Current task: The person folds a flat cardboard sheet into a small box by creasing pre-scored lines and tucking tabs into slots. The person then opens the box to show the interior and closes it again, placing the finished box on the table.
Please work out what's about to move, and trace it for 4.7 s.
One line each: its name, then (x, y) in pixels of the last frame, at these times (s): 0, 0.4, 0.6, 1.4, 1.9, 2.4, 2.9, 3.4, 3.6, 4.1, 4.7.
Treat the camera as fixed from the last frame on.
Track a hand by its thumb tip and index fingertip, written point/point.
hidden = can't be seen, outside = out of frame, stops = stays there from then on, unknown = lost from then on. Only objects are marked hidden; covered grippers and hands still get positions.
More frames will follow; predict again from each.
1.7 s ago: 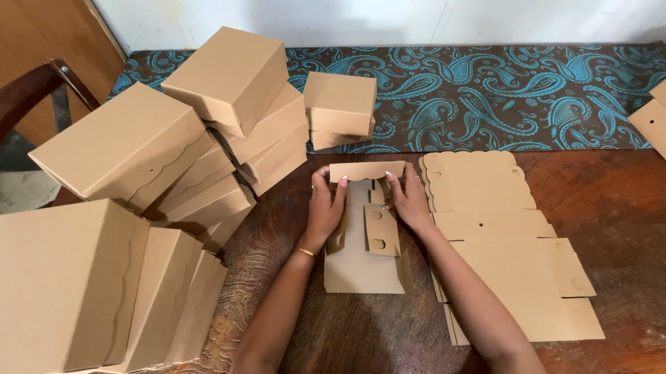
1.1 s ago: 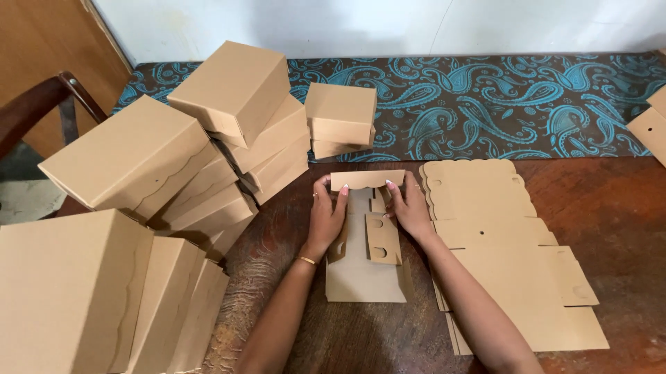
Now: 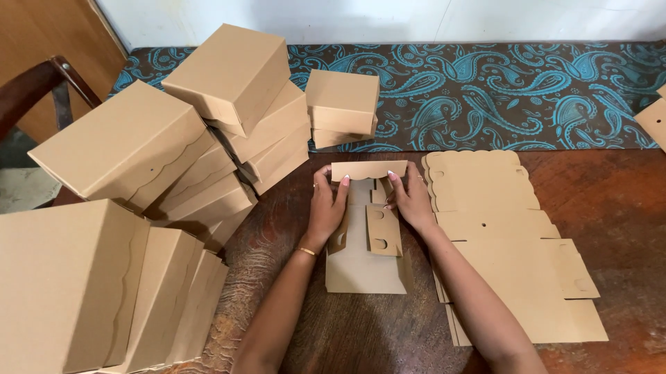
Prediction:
small brown cardboard box blank with scalloped lid: (367, 228) (366, 226) (366, 226) (378, 232) (380, 230) (381, 224) (376, 217) (362, 214) (365, 218) (362, 224) (344, 229)
left hand: (345, 176)/(330, 167) (345, 177)/(331, 167) (340, 186)/(326, 171) (368, 318)/(349, 238) (372, 320)/(376, 263) (362, 304)/(367, 268) (348, 287)/(364, 270) (346, 279)/(349, 263) (350, 285)/(355, 269) (342, 265)/(344, 268) (321, 253)/(328, 238)
right hand: (392, 172)/(394, 166) (392, 173)/(394, 166) (392, 172)/(394, 166) (390, 174)/(394, 174) (396, 170)/(399, 172) (406, 168)/(404, 168) (446, 192)/(440, 192) (401, 295)/(385, 264) (385, 290)/(391, 289) (382, 269)/(382, 252) (373, 283)/(371, 255)

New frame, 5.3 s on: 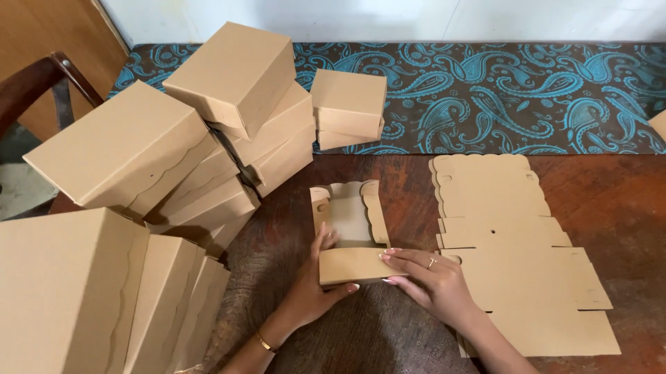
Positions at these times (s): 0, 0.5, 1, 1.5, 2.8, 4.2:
small brown cardboard box blank with scalloped lid: (352, 239) (366, 252) (376, 250) (374, 260) (376, 268) (373, 262)
left hand: (356, 287)/(320, 226) (341, 279)/(333, 230) (353, 278)/(360, 257) (350, 274)/(353, 277) (365, 298)/(345, 245) (362, 291)/(343, 245)
right hand: (389, 280)/(385, 260) (395, 281)/(380, 246) (415, 246)/(404, 253) (408, 241)/(394, 241) (412, 250)/(396, 229) (626, 260)/(618, 241)

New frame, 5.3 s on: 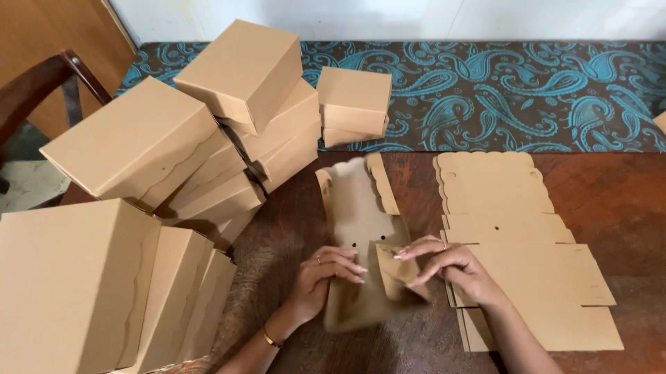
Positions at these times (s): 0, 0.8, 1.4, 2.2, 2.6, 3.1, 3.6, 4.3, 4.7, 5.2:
small brown cardboard box blank with scalloped lid: (367, 247) (369, 274) (376, 278) (393, 255) (387, 245) (377, 236) (380, 223) (401, 211) (410, 222) (409, 222)
left hand: (336, 269)/(357, 277) (355, 272)/(342, 225) (364, 280)/(387, 268) (372, 171)/(375, 154) (388, 174)/(384, 152) (393, 178)/(390, 155) (402, 202)/(419, 180) (372, 184)/(334, 157) (381, 183)/(380, 178) (398, 189)/(387, 177)
right hand: (436, 269)/(416, 279) (406, 238)/(407, 225) (410, 228)/(414, 217) (415, 175)/(421, 178) (414, 172)/(422, 183) (410, 177)/(417, 175) (427, 174)/(437, 142) (463, 138)/(474, 140) (410, 173)/(396, 166) (413, 184)/(409, 166)

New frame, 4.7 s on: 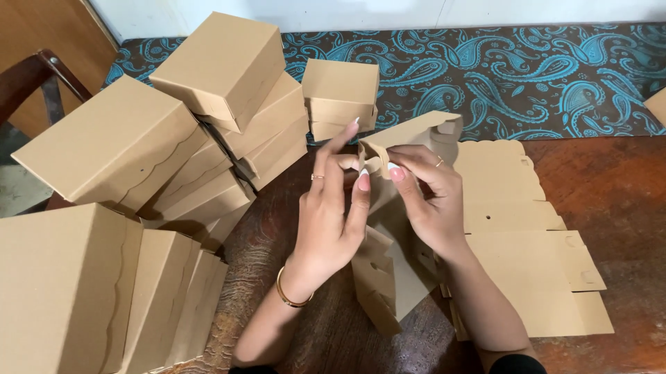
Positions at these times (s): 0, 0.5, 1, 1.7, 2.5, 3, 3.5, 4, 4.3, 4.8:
small brown cardboard box blank with scalloped lid: (393, 216) (393, 216) (393, 209) (399, 209) (398, 208) (358, 138) (378, 160) (375, 182) (393, 196) (376, 180)
left hand: (361, 177)/(360, 173) (379, 183)/(368, 171) (390, 190)/(376, 143) (402, 192)/(385, 144) (403, 195)/(386, 146) (306, 155)/(269, 111) (291, 144)/(281, 103) (387, 209)/(356, 138) (364, 190)/(372, 177) (336, 170)/(343, 176)
right hand: (394, 166)/(380, 159) (397, 177)/(393, 158) (388, 198)/(401, 165) (399, 176)/(404, 170) (396, 170)/(402, 192) (451, 171)/(464, 101) (443, 171)/(447, 164) (425, 198)/(407, 174) (393, 250)/(403, 172) (447, 195)/(424, 180)

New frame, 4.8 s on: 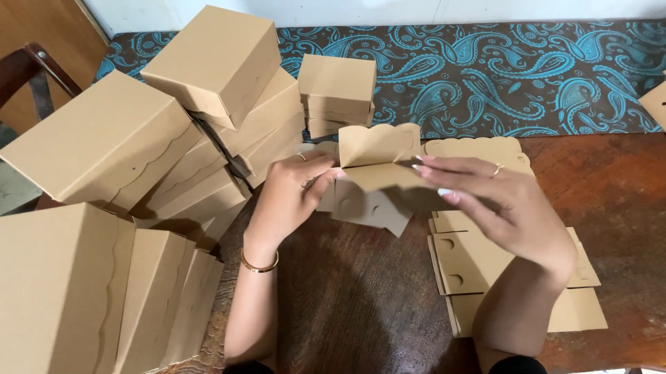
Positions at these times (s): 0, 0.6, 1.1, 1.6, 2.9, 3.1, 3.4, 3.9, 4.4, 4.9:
small brown cardboard box blank with scalloped lid: (375, 179) (378, 167) (368, 173) (357, 148) (361, 159) (362, 158) (361, 154) (350, 149) (339, 157) (372, 139)
left hand: (334, 169)/(341, 175) (335, 161)/(340, 154) (363, 161)/(345, 130) (384, 168)/(363, 139) (371, 168)/(368, 134) (369, 165)/(369, 133) (368, 164)/(370, 135) (366, 165)/(366, 131) (368, 179)/(391, 136) (380, 190)/(403, 153)
right hand: (447, 194)/(424, 179) (453, 170)/(447, 172) (423, 155)/(420, 154) (410, 159)/(408, 156) (404, 165)/(404, 152) (406, 164)/(405, 150) (396, 172)/(399, 156) (391, 166)/(406, 139) (381, 174)/(401, 120) (422, 154)/(445, 107)

